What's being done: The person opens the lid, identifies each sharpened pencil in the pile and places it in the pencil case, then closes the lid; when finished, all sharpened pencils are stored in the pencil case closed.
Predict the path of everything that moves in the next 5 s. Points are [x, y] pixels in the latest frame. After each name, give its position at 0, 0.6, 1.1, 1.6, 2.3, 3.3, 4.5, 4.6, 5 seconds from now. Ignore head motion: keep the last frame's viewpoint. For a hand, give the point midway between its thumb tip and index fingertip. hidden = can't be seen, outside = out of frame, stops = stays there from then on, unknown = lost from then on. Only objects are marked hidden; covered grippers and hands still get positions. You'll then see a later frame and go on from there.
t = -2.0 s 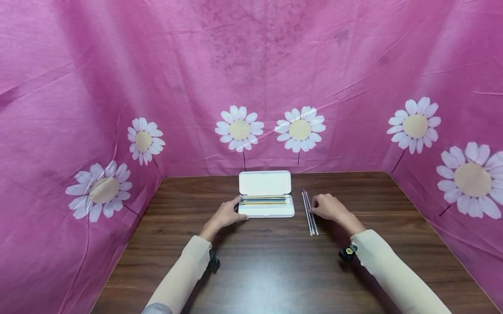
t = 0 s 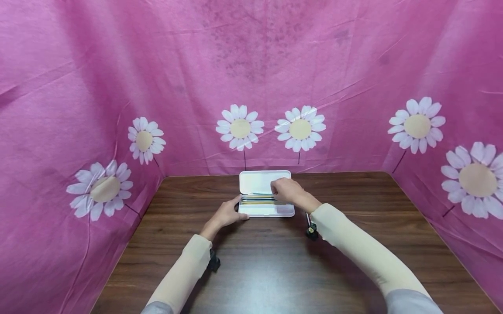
light blue pencil: [275, 195] [265, 198] [264, 198] [265, 197] [266, 197] [266, 197] hidden hidden hidden
pink pencil: [310, 218] [310, 218] [310, 218] [310, 218] [310, 218] [311, 211] [301, 201] [295, 198] [275, 195]
right hand: [282, 196] [274, 198] [273, 197] [273, 198] [295, 188] [318, 212] [308, 203] [303, 202] [286, 199]

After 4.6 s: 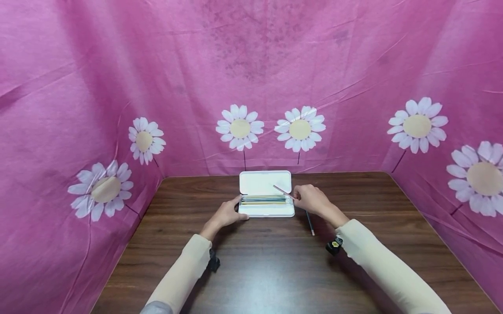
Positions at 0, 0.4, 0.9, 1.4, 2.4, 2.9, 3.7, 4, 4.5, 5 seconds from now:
pink pencil: [294, 198] [274, 195] [266, 198] stops
teal pencil: [308, 215] [308, 215] [308, 215] [308, 215] [308, 215] [308, 215] [307, 213] [309, 212] [309, 209] [296, 196]
right hand: [302, 202] [286, 199] [275, 199] [274, 201] [276, 199] [299, 196] [314, 216] [316, 215] [317, 213] [305, 200]

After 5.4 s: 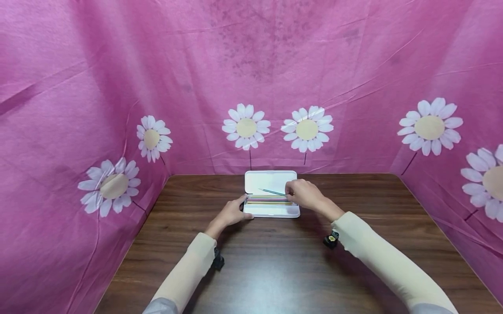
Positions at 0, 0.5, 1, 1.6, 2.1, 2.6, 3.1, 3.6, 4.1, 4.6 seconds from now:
teal pencil: [284, 194] [272, 198] [271, 203] [271, 203] [271, 203] [271, 203] [271, 203] [271, 203] hidden hidden
white hinged pencil case: [271, 194] [271, 194] [271, 194] [271, 194] [271, 194] [271, 194] [271, 196] [270, 203] stops
right hand: [294, 197] [285, 201] [283, 204] [283, 204] [282, 199] [283, 167] [277, 177] [276, 195] [273, 212] [273, 215]

